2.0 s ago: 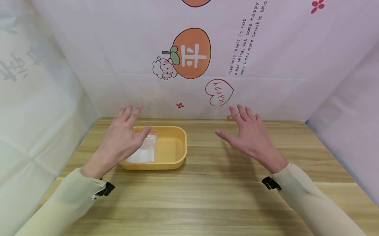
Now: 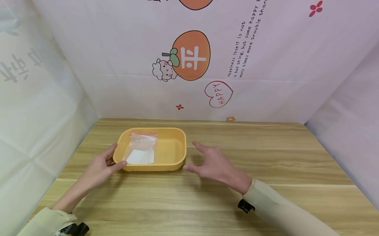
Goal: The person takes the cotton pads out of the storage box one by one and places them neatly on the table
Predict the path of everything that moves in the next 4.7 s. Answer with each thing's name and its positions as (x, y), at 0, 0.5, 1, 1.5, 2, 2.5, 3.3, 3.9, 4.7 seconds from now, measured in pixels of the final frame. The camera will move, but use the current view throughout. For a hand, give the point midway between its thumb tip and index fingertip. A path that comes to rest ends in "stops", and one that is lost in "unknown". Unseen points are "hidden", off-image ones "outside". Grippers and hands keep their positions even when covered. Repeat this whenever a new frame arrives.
yellow plastic storage box: (150, 149) (153, 150) (159, 150) (165, 150) (170, 150) stops
cotton pad in clear zip bag: (142, 149) (142, 149) (142, 149) (142, 149) (142, 149) (142, 149) (160, 149) (159, 148) (174, 140)
left hand: (126, 152) (129, 153) (135, 153) (142, 153) (144, 152) stops
right hand: (193, 155) (193, 155) (197, 156) (201, 150) (182, 147) (173, 147) (173, 144) (163, 148) (173, 135)

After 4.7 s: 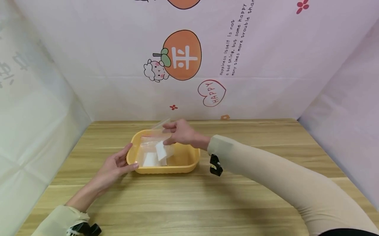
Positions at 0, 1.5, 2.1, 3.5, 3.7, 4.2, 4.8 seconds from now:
cotton pad in clear zip bag: (165, 140) (221, 140) (221, 142) (218, 144) (218, 144) (213, 139) (213, 139)
right hand: (167, 135) (224, 131) (227, 136) (226, 138) (226, 138) (228, 134) (207, 135)

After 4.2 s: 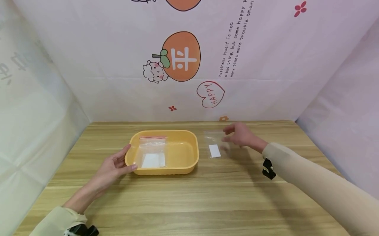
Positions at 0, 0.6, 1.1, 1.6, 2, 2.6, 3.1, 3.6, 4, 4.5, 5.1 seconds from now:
cotton pad in clear zip bag: (152, 152) (152, 152) (152, 152) (152, 152) (152, 152) (150, 151) (150, 148) (158, 141) (171, 132) (191, 125) (229, 130)
right hand: (226, 135) (206, 136) (179, 145) (168, 150) (164, 150) (154, 143) (153, 145) (160, 136) (172, 127) (197, 119) (235, 123)

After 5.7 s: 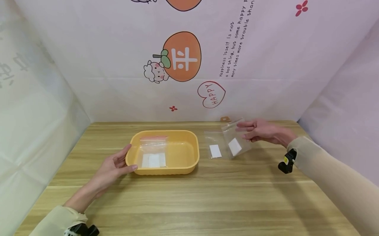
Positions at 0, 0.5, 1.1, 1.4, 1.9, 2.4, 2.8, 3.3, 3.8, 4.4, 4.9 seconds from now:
right hand: (243, 131) (245, 136) (247, 137) (247, 138) (248, 139) (249, 140) (247, 136) (225, 132) (188, 139) (166, 148) (166, 149)

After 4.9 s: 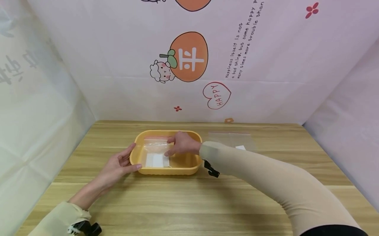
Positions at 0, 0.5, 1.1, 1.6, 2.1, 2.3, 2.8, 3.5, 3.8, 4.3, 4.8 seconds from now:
cotton pad in clear zip bag: (158, 152) (157, 152) (156, 151) (159, 148) (173, 135) (182, 129) (208, 130) (229, 168) (230, 183) stops
right hand: (170, 149) (169, 152) (160, 148) (161, 146) (174, 132) (184, 125) (214, 123) (234, 161) (237, 173) (239, 178) (240, 179)

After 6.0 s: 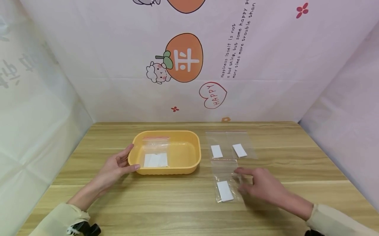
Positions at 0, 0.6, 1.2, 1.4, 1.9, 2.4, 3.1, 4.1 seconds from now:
cotton pad in clear zip bag: (156, 152) (156, 152) (156, 152) (156, 152) (156, 152) (156, 152) (158, 153) (169, 139)
right hand: (240, 178) (206, 153) (171, 149) (169, 150) (169, 156) (166, 151) (159, 150) (172, 136)

